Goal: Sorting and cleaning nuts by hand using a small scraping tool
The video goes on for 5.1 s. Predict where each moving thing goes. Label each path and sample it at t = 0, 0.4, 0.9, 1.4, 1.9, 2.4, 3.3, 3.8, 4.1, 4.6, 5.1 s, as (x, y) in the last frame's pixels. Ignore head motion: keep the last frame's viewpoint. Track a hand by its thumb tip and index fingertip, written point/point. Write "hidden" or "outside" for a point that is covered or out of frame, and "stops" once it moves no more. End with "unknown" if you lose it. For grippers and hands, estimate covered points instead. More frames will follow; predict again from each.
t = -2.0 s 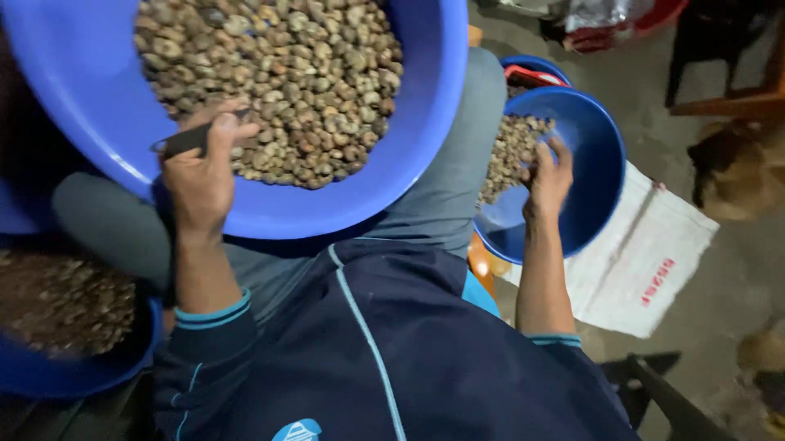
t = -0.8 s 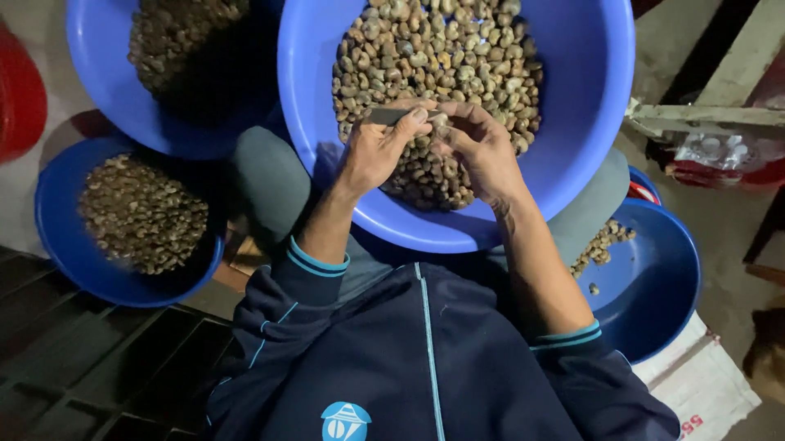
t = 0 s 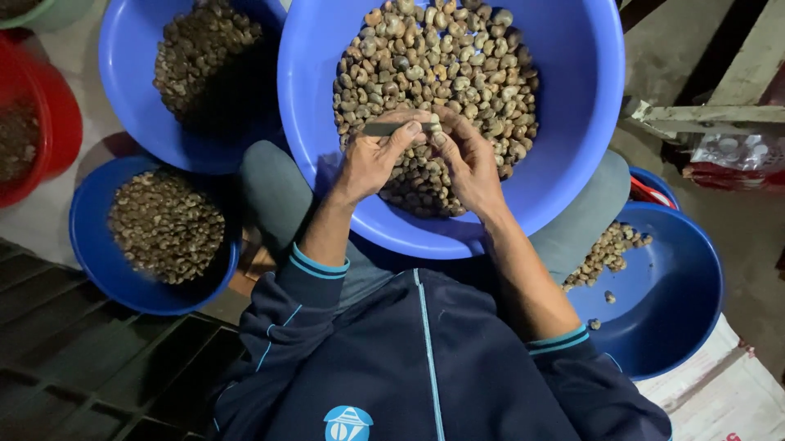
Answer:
small dark scraping knife: (391, 129) (389, 132) (390, 131) (390, 132) (390, 133) (391, 133) (396, 138) (389, 130) (390, 128) (382, 121) (369, 115)
cashew nut: (434, 123) (435, 122) (435, 124) (435, 125) (436, 126) (429, 131) (436, 132) (449, 127) (616, 188) hidden hidden
left hand: (411, 127)/(426, 115) (413, 127)/(429, 117) (414, 127)/(430, 117) (416, 129)/(430, 117) (416, 131)/(431, 120) (413, 129)/(428, 118) (424, 134)/(438, 121) (419, 128)/(427, 124) (415, 126)/(422, 116) (406, 117)/(417, 107) (398, 118)/(401, 100)
right hand: (439, 133)/(436, 106) (444, 130)/(439, 105) (444, 131)/(438, 107) (444, 136)/(437, 113) (443, 137)/(436, 116) (432, 141)/(435, 118) (449, 132)/(434, 111) (464, 133)/(454, 117) (622, 199)/(627, 178) (670, 228)/(671, 218) (414, 151)/(399, 130)

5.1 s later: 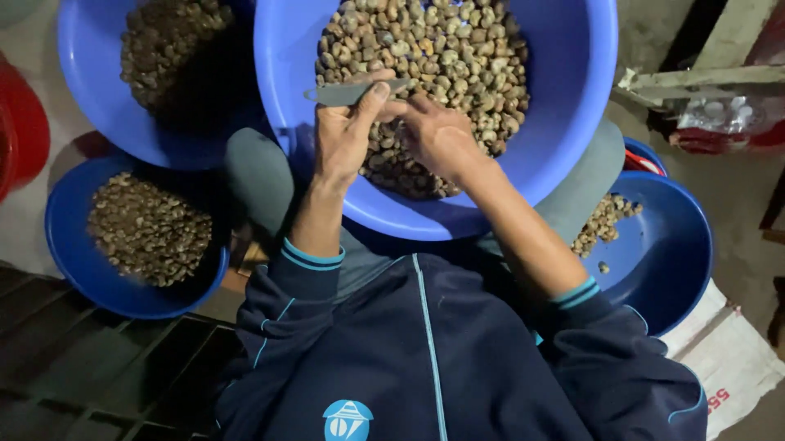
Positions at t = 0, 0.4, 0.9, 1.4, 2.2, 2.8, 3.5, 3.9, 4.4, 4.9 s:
small dark scraping knife: (355, 93) (357, 94) (375, 107) (373, 106) (370, 111) (368, 89) (349, 100) (345, 99) (355, 98) (368, 105)
cashew nut: hidden (420, 116) (425, 110) (426, 106) (435, 106) hidden hidden hidden hidden hidden
left hand: (385, 94)/(388, 75) (390, 97)/(394, 79) (405, 108)/(415, 96) (401, 109)/(411, 98) (401, 104)/(409, 96) (398, 87)/(402, 73) (378, 92)/(378, 75) (372, 90)/(379, 74) (383, 92)/(384, 75) (399, 99)/(405, 89)
right hand: (404, 130)/(387, 109) (422, 127)/(425, 106) (438, 109)/(423, 94) (429, 120)/(423, 92) (440, 117)/(432, 88) (611, 231)/(621, 221) (398, 145)/(390, 124) (413, 149)/(405, 108) (479, 132)/(467, 109) (454, 107)/(459, 89)

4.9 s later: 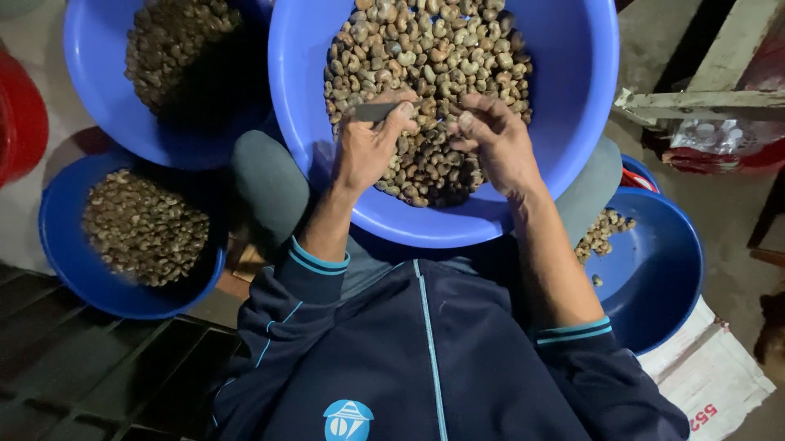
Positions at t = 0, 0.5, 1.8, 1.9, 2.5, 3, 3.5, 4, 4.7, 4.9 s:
small dark scraping knife: (378, 111) (398, 128) (397, 130) (396, 130) (395, 131) (394, 131) (393, 128) (394, 127) (386, 119) (377, 122)
cashew nut: (457, 115) (437, 127) (442, 123) (444, 123) (442, 124) (441, 125) (438, 126) (439, 126) (479, 128) (619, 172)
left hand: (408, 107)/(414, 97) (424, 125)/(437, 114) (427, 128)/(438, 115) (425, 127)/(437, 113) (426, 129)/(438, 116) (422, 131)/(433, 121) (420, 130)/(431, 120) (420, 126)/(433, 117) (416, 124)/(417, 118) (412, 127)/(412, 122)
right hand: (461, 117)/(465, 100) (442, 135)/(436, 116) (444, 134)/(440, 105) (444, 134)/(441, 105) (441, 135)/(438, 106) (440, 136)/(436, 111) (444, 138)/(438, 112) (449, 134)/(439, 109) (473, 140)/(478, 125) (606, 175)/(624, 160)

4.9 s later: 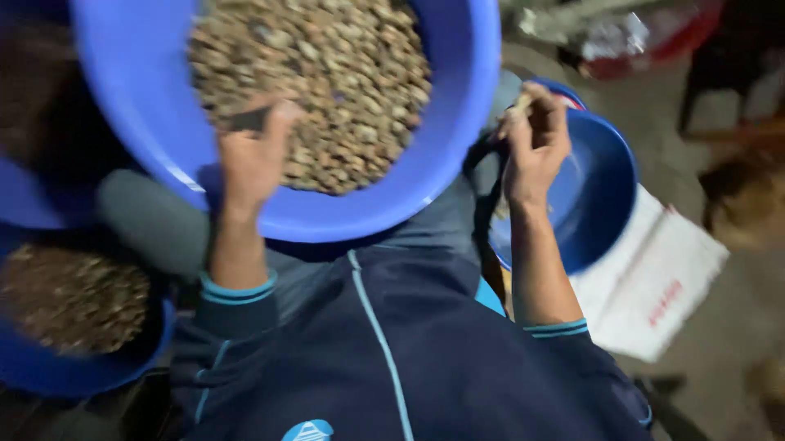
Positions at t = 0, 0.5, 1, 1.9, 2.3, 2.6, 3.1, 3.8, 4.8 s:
left hand: (295, 113)/(293, 108) (277, 103)/(278, 93) (268, 102)/(268, 82) (269, 96)/(281, 81) (285, 96)/(291, 84) (285, 100)/(295, 86) (289, 99)/(300, 86) (293, 103)/(305, 92) (299, 103)/(306, 91)
right hand: (513, 109)/(526, 88) (573, 135)/(578, 122) (322, 70)/(312, 40) (339, 102)/(331, 90) (321, 99)/(313, 77) (313, 104)/(307, 73) (320, 100)/(308, 77) (319, 103)/(314, 95) (315, 104)/(307, 84)

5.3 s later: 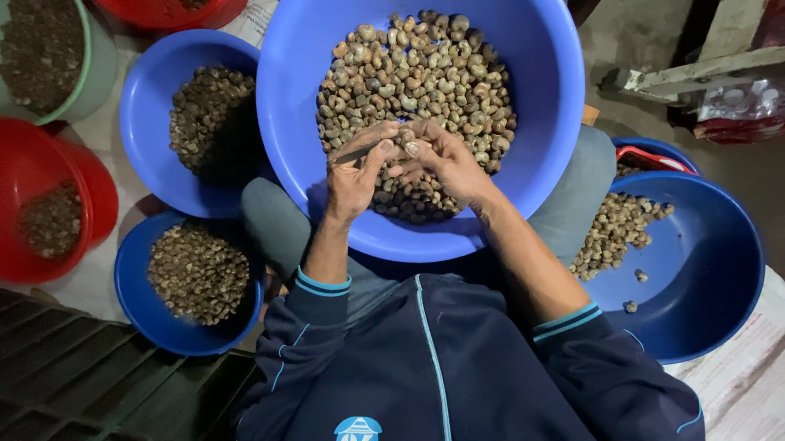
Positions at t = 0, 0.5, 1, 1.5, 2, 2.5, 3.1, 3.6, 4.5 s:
small dark scraping knife: (359, 153) (362, 155) (362, 153) (361, 156) (332, 143) (336, 146) (347, 143) (345, 145) (346, 153)
cashew nut: (406, 135) (409, 136) (407, 138) (409, 137) (582, 152) hidden hidden hidden hidden
left hand: (387, 142)/(394, 129) (393, 143)/(399, 132) (389, 143)/(397, 133) (395, 145)/(402, 135) (354, 131)/(363, 121) (356, 134)/(365, 125) (368, 136)/(373, 130) (363, 135)/(375, 125) (373, 141)/(382, 132)
right hand: (412, 144)/(400, 130) (411, 144)/(401, 124) (409, 149)/(401, 126) (406, 147)/(399, 124) (582, 159)/(598, 140) (620, 234)/(642, 231) (443, 170)/(441, 155) (411, 141)/(408, 132) (405, 136)/(400, 124)

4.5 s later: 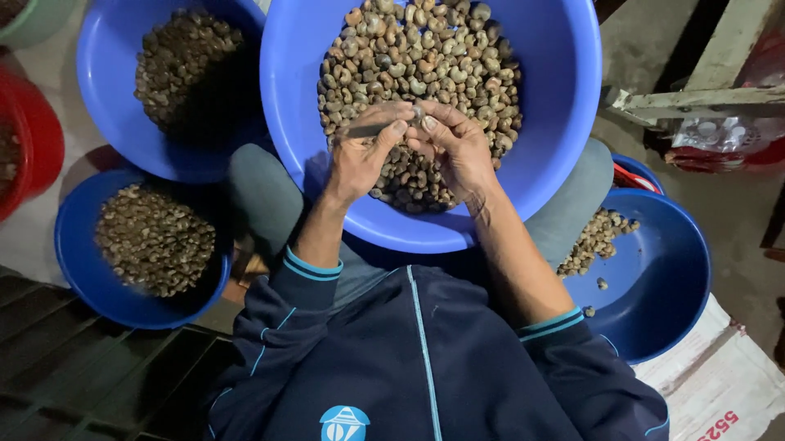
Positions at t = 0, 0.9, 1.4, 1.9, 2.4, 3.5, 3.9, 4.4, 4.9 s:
small dark scraping knife: (372, 130) (369, 125) (370, 127) (371, 127) (373, 132) (366, 125) (362, 123) (354, 118) (358, 117)
cashew nut: (418, 114) (414, 120) (416, 120) (421, 121) (416, 121) (431, 124) hidden hidden hidden
left hand: (404, 121)/(413, 113) (395, 119)/(408, 109) (396, 119)/(409, 109) (399, 121)/(413, 112) (404, 128)/(417, 119) (393, 118)/(400, 112) (388, 118)/(392, 103) (379, 115)/(388, 102) (377, 116)/(383, 94)
right hand: (429, 121)/(422, 107) (420, 128)/(418, 113) (423, 126)/(420, 113) (425, 126)/(420, 114) (415, 132)/(421, 109) (424, 132)/(432, 113) (636, 195)/(646, 189) (647, 206)/(670, 196) (399, 101)/(385, 61)

